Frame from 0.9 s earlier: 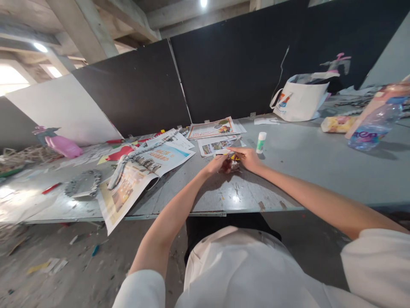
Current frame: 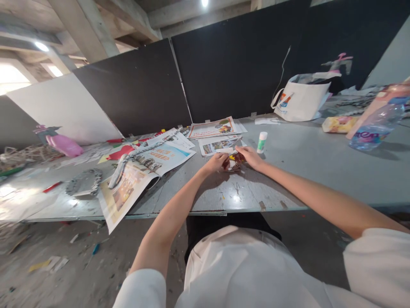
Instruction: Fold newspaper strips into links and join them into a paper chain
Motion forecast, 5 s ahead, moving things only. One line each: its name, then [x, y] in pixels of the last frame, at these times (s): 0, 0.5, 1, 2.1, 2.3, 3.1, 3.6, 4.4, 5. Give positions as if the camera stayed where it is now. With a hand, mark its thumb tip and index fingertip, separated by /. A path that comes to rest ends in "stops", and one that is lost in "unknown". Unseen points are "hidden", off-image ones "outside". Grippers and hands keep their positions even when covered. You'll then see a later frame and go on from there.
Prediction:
left hand: [230, 154]/[226, 166] [230, 152]/[226, 164] [231, 149]/[229, 161] [232, 150]/[228, 157] [232, 150]/[228, 157] [231, 151]/[227, 158] [231, 153]/[226, 157] [232, 152]/[228, 155] [230, 148]/[225, 157]
right hand: [235, 145]/[238, 157] [233, 147]/[239, 158] [231, 149]/[238, 159] [229, 152]/[234, 168] [229, 152]/[234, 168] [227, 156]/[236, 168] [227, 158]/[227, 157] [230, 152]/[231, 153] [228, 156]/[228, 158]

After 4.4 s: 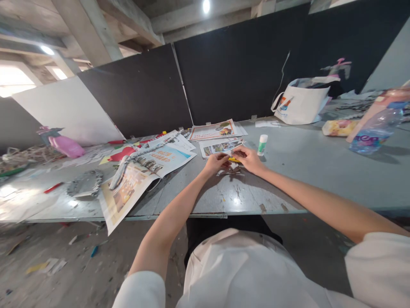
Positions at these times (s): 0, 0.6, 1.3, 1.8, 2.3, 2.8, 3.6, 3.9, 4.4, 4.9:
left hand: [233, 154]/[229, 157] [230, 150]/[226, 159] [230, 152]/[225, 163] [231, 154]/[227, 160] [232, 153]/[227, 160] [234, 154]/[227, 161] [236, 156]/[232, 165] stops
right hand: [231, 154]/[232, 155] [229, 158]/[229, 160] [227, 158]/[231, 163] [227, 158]/[232, 160] [228, 157]/[231, 167] [232, 152]/[235, 160] [236, 158]/[224, 152] [234, 160]/[223, 152] [231, 152]/[233, 160] [230, 154]/[235, 159]

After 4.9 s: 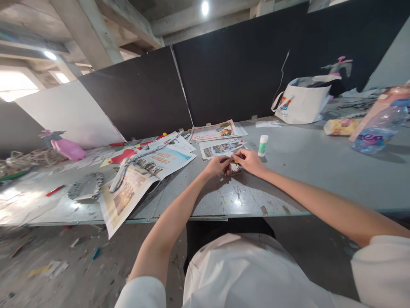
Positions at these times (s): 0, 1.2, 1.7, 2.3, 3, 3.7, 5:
left hand: [234, 159]/[233, 166] [233, 155]/[228, 160] [235, 155]/[231, 161] [235, 157]/[230, 162] [232, 157]/[229, 161] [231, 154]/[227, 156] [229, 165]/[232, 160]
right hand: [230, 155]/[235, 160] [231, 158]/[225, 155] [233, 152]/[232, 160] [232, 156]/[231, 161] [228, 161]/[226, 158] [229, 160]/[228, 160] [227, 165]/[231, 171]

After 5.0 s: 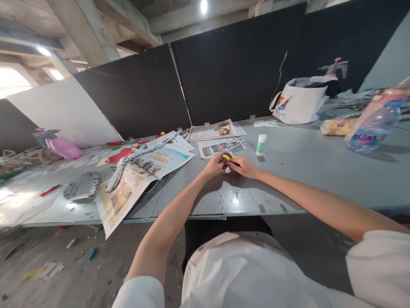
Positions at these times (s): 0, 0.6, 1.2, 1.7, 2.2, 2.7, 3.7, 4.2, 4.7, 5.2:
folded newspaper link: [224, 159] [224, 159] [220, 155] [208, 152] [204, 156] [206, 156] hidden hidden hidden hidden
newspaper strip: hidden hidden hidden [220, 166] [220, 166] [220, 166] [223, 157] [226, 150] stops
left hand: [227, 164]/[231, 159] [229, 163]/[232, 158] [222, 155]/[224, 155] [207, 156]/[211, 152] [204, 161]/[208, 157] [204, 159]/[209, 154] [208, 162]/[213, 158] [212, 148]/[213, 157] [223, 154]/[221, 153] [219, 150]/[222, 152]
right hand: [226, 164]/[230, 170] [226, 166]/[228, 171] [228, 160]/[231, 168] [228, 162]/[234, 170] [225, 173]/[224, 169] [228, 168]/[223, 166] [231, 154]/[229, 155] [237, 146]/[238, 147] [235, 148]/[237, 149] [239, 149]/[239, 152]

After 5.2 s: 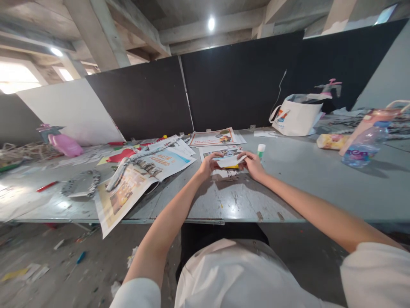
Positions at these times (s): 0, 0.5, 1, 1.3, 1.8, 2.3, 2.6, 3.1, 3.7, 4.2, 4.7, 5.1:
newspaper strip: [228, 158] [230, 161] [228, 161] [227, 163] [226, 163] [226, 164] [227, 164] [229, 164] [233, 159] stops
left hand: [220, 156]/[223, 158] [229, 163]/[226, 159] [230, 165]/[227, 159] [230, 163]/[227, 161] [232, 164]/[227, 162] [232, 165]/[227, 162] [228, 159]/[227, 164] [229, 159]/[227, 165] [232, 161]/[230, 166] [233, 162]/[229, 167] [231, 160]/[229, 165] [230, 160]/[228, 167]
right hand: [239, 157]/[239, 159] [236, 155]/[236, 162] [232, 158]/[238, 167] [232, 159]/[237, 169] [232, 159]/[237, 170] [232, 159]/[237, 169] [233, 157]/[238, 168] [231, 161]/[232, 148] [237, 155]/[232, 149] [234, 158]/[229, 151] [229, 165]/[225, 156] [242, 149]/[238, 146]

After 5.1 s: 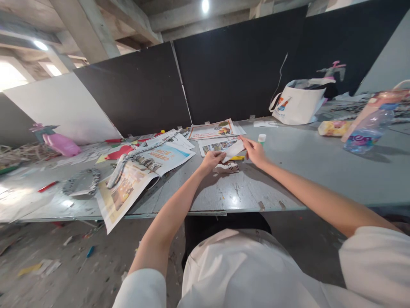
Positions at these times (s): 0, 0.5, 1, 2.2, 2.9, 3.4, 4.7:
left hand: [230, 152]/[227, 159] [227, 150]/[226, 152] [227, 154]/[225, 150] [234, 158]/[228, 163] [232, 154]/[227, 165] [234, 155]/[227, 164] [230, 156]/[227, 147]
right hand: [242, 140]/[238, 137] [236, 145]/[241, 153] [240, 147]/[240, 145] [231, 151]/[237, 161] [231, 151]/[238, 162] [240, 140]/[241, 153] [238, 142]/[238, 145]

